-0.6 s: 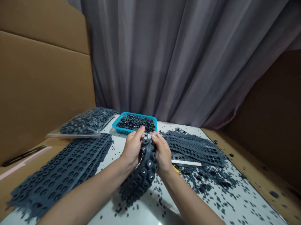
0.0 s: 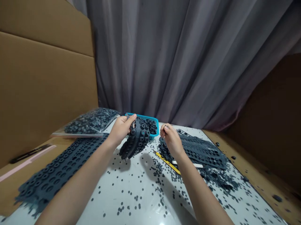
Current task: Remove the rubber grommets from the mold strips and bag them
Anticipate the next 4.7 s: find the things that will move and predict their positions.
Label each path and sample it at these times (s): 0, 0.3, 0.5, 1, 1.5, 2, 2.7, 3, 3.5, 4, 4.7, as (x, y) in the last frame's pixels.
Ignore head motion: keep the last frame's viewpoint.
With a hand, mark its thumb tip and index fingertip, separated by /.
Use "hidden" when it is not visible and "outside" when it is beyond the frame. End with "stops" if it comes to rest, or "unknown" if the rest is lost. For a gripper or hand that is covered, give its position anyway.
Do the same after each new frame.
dark gray rubber mold strip: (138, 136) (132, 140) (128, 132) (113, 123) (130, 127) (147, 181) (147, 165) stops
left hand: (138, 115)/(133, 127) (134, 113)/(133, 120) (128, 110)/(125, 117) (110, 104)/(110, 108) (131, 112)/(130, 113) (145, 175)/(150, 177) (144, 172)/(146, 174) (144, 174)/(149, 169) (145, 174)/(149, 168) (141, 167)/(145, 160) (146, 179)/(146, 175)
right hand: (165, 127)/(163, 132) (152, 121)/(152, 121) (145, 118)/(144, 118) (148, 112)/(145, 113) (138, 133)/(133, 128) (157, 160)/(155, 158) (138, 192)/(146, 191) (139, 188)/(147, 194) (147, 179)/(151, 187) (164, 167)/(164, 181) (146, 180)/(150, 190)

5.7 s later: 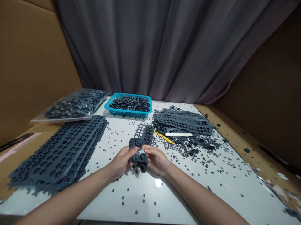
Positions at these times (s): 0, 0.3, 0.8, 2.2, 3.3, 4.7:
dark gray rubber mold strip: (141, 146) (141, 146) (132, 137) (131, 137) (131, 149) (129, 158)
left hand: (140, 147)/(138, 158) (139, 147)/(135, 156) (126, 137)/(118, 145) (131, 135)/(132, 142) (138, 157)/(128, 164) (134, 156)/(129, 172)
right hand: (144, 150)/(147, 154) (146, 150)/(147, 153) (156, 138)/(160, 147) (143, 104)/(142, 108) (132, 155)/(139, 161) (133, 159)/(139, 162)

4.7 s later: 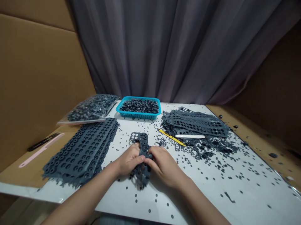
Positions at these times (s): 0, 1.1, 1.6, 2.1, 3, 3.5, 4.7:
dark gray rubber mold strip: (142, 157) (145, 157) (138, 156) (138, 157) (134, 183) (140, 134) (146, 157)
left hand: (146, 155)/(142, 171) (149, 145)/(148, 154) (142, 143)/(142, 151) (137, 141)/(141, 145) (134, 178)/(134, 179) (138, 129)/(136, 125) (152, 149)/(143, 157)
right hand: (145, 158)/(151, 161) (157, 146)/(158, 153) (152, 147)/(154, 154) (162, 150)/(157, 159) (162, 140)/(156, 153) (142, 101)/(142, 99) (153, 151)/(154, 156)

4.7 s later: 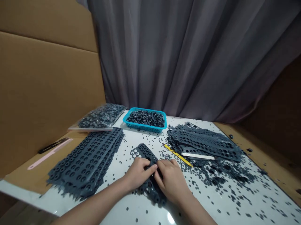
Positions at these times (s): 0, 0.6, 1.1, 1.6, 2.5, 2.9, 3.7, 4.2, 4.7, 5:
dark gray rubber mold strip: (150, 174) (152, 176) (152, 173) (154, 162) (153, 168) (146, 175) (156, 190) stops
clear zip bag of grommets: (101, 117) (101, 117) (101, 117) (101, 117) (101, 117) (101, 117) (109, 97) (88, 98) (131, 152) (130, 155)
left hand: (156, 165)/(147, 174) (157, 156)/(157, 164) (156, 158)/(156, 165) (153, 162)/(156, 168) (142, 149)/(140, 153) (123, 138)/(122, 140) (103, 77)/(102, 74) (89, 61)/(81, 62) (145, 100)/(135, 111) (150, 89)/(145, 114)
right hand: (158, 168)/(159, 173) (160, 158)/(161, 164) (161, 160)/(162, 165) (164, 162)/(164, 158) (160, 168)/(160, 166) (158, 173)/(159, 174) (167, 158)/(166, 162) (163, 161)/(162, 167) (140, 83)/(138, 112) (128, 101)/(135, 118)

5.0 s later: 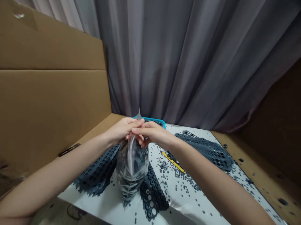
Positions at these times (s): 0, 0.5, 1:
clear zip bag of grommets: (132, 165) (128, 166) (129, 159)
left hand: (146, 119)/(143, 135) (134, 125)/(125, 132) (97, 118)/(86, 122)
right hand: (131, 129)/(136, 139) (139, 131)/(147, 136) (164, 119)/(171, 125)

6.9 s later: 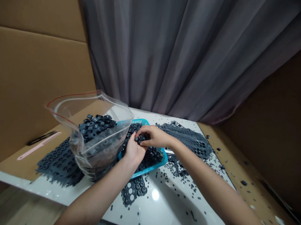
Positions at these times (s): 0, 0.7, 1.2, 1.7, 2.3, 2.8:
left hand: (135, 132)/(140, 129) (135, 130)/(137, 123) (133, 131)/(136, 123) (135, 134)/(136, 120) (137, 131)/(136, 122) (132, 132)/(136, 124)

